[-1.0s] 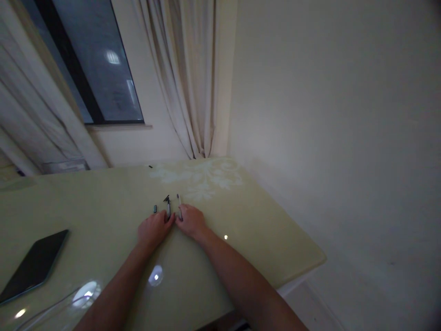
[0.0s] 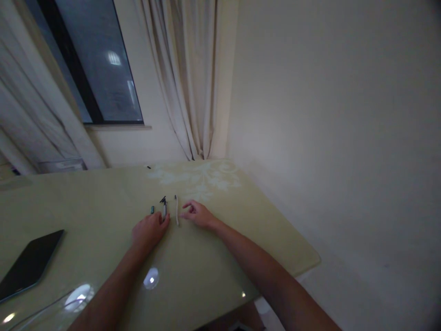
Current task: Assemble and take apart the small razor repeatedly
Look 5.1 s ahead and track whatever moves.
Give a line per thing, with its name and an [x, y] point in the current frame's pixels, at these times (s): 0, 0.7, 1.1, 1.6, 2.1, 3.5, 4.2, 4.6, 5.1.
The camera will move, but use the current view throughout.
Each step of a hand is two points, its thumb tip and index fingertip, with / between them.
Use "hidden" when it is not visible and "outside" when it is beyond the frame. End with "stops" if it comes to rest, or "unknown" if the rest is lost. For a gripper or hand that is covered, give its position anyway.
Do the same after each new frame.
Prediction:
black and silver razor handle: [165, 210] [164, 211] [164, 211] [163, 211] [201, 210] [201, 215] [199, 219] [201, 218] [228, 195]
small razor cartridge: [163, 200] [162, 200] [162, 200] [162, 200] [196, 193] [191, 205] [187, 212] [183, 212] [210, 204]
left hand: [168, 215]/[161, 227] [183, 221]/[171, 229] [181, 217]/[171, 228] [166, 213]/[161, 221] [188, 215]/[188, 220] [178, 208]/[177, 209] [187, 217]/[188, 207] [184, 217]/[184, 207] [208, 210]/[208, 202]
right hand: [181, 216]/[183, 210] [188, 213]/[202, 219] [190, 213]/[204, 218] [188, 212]/[199, 219] [197, 201]/[190, 204] [194, 203]/[189, 216] [192, 213]/[190, 223] [194, 210]/[195, 220] [225, 188]/[222, 187]

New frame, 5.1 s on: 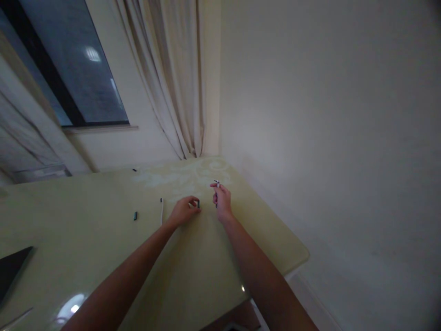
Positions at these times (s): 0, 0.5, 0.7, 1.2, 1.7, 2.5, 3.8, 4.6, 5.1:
black and silver razor handle: [217, 194] [219, 195] [215, 196] [206, 198] [187, 216] [182, 222] [183, 218] stops
small razor cartridge: [136, 216] [136, 216] [136, 216] [136, 215] [171, 220] [169, 223] [167, 218] stops
left hand: [198, 210]/[198, 202] [194, 209]/[193, 205] [150, 211]/[152, 211] [143, 216]/[139, 213] [178, 224]/[174, 209] [174, 222]/[178, 219] [172, 225]/[173, 210] stops
right hand: [213, 187]/[211, 186] [217, 184]/[212, 185] [212, 186]/[207, 188] [199, 195]/[198, 198] [174, 217]/[173, 221] [175, 223]/[173, 219] [173, 221]/[173, 225] stops

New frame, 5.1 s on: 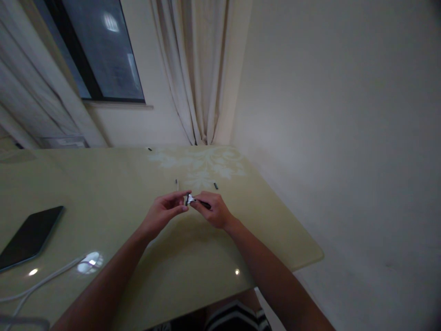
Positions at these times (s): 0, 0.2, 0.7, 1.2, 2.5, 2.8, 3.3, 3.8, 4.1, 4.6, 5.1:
black and silver razor handle: [201, 202] [200, 203] [201, 203] [200, 204] [200, 200] [199, 201] [200, 195] [228, 185] [227, 183] [228, 189] [228, 189]
small razor cartridge: [216, 186] [216, 186] [216, 186] [216, 186] [216, 186] [216, 186] [216, 186] [216, 186] [216, 186] [213, 186] [198, 203]
small razor cartridge: [187, 200] [187, 200] [186, 201] [187, 203] [187, 199] [187, 199] [186, 194] [222, 178] stops
white toothbrush with dark bristles: [178, 188] [178, 188] [178, 188] [178, 188] [178, 188] [178, 188] [178, 188] [181, 194] [183, 190] [236, 173] [209, 189]
left hand: [189, 207]/[190, 193] [189, 207]/[190, 193] [189, 208]/[189, 194] [190, 210]/[191, 197] [190, 205]/[190, 194] [189, 205]/[189, 196] [188, 200]/[186, 192] [184, 203]/[176, 211] [183, 199]/[178, 209] [215, 188]/[211, 183] [203, 204]/[197, 199]
right hand: [191, 204]/[189, 207] [191, 204]/[190, 207] [190, 205]/[188, 207] [190, 208]/[187, 211] [191, 202]/[190, 208] [190, 203]/[190, 209] [192, 199]/[192, 198] [223, 184]/[225, 186] [221, 179]/[222, 185] [232, 172]/[225, 176] [205, 193]/[204, 198]

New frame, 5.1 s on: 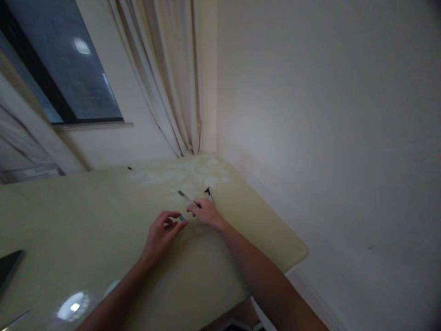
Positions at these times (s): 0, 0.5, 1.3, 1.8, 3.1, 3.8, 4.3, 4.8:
small razor cartridge: [182, 218] [181, 217] [172, 210] stops
white toothbrush with dark bristles: [192, 201] [188, 204] [189, 202] [185, 209] [183, 211] [183, 207] stops
left hand: [187, 219]/[181, 214] [185, 221]/[177, 216] [175, 214]/[173, 205] [171, 213]/[170, 204] stops
right hand: [189, 206]/[189, 212] [182, 212]/[186, 217] [186, 201]/[182, 207] [184, 209]/[182, 208] stops

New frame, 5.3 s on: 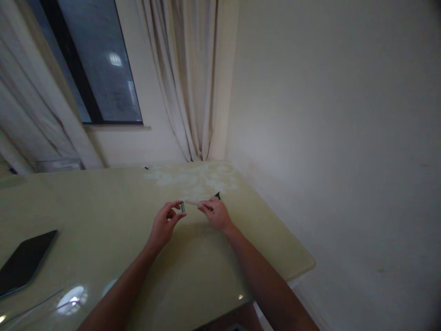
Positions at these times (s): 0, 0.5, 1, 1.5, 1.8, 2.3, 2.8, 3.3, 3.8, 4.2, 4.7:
small razor cartridge: [183, 208] [183, 208] [183, 208] [182, 207] [182, 208] [182, 207] [196, 218] [206, 204] stops
white toothbrush with dark bristles: [198, 204] [198, 207] [198, 207] [196, 210] [196, 209] [196, 212] [233, 197] [232, 200] stops
left hand: [185, 212]/[183, 203] [185, 212]/[183, 204] [184, 212]/[182, 204] [184, 212]/[182, 203] [184, 212]/[183, 203] [184, 212]/[182, 204] [198, 221]/[198, 215] [210, 205]/[206, 201] [210, 206]/[207, 201] [208, 204]/[205, 201] [201, 200]/[200, 211]
right hand: [196, 209]/[196, 209] [195, 210]/[195, 212] [196, 210]/[196, 213] [196, 211]/[195, 211] [196, 211]/[195, 210] [195, 212]/[194, 212] [232, 199]/[230, 202] [232, 202]/[231, 201] [232, 202]/[232, 200] [232, 198]/[233, 197] [236, 193]/[236, 198]

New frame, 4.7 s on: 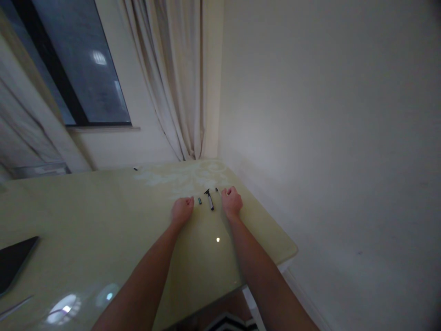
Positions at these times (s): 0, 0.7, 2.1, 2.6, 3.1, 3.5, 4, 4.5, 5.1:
black and silver razor handle: [210, 200] [210, 200] [155, 211] [155, 211] [154, 213] stops
small razor cartridge: [200, 200] [200, 200] [140, 218] [134, 214] stops
small razor cartridge: [207, 191] [207, 191] [152, 203] stops
white toothbrush with dark bristles: [220, 196] [220, 196] [220, 196] [208, 195] [165, 207] [166, 207] [164, 207] [165, 210] [164, 211]
left hand: [192, 197]/[191, 209] [189, 202]/[190, 208] [142, 219]/[141, 216] [158, 215]/[150, 223] [158, 220]/[150, 230] [135, 216]/[129, 212] [134, 216]/[133, 212] [157, 220]/[149, 230] [155, 221]/[147, 232]
right hand: [226, 189]/[226, 194] [227, 189]/[225, 196] [156, 212]/[167, 210] [214, 201]/[211, 199] [162, 216]/[166, 212] [158, 222]/[162, 216] [159, 224]/[162, 220] [161, 221]/[168, 217] [160, 222]/[168, 222]

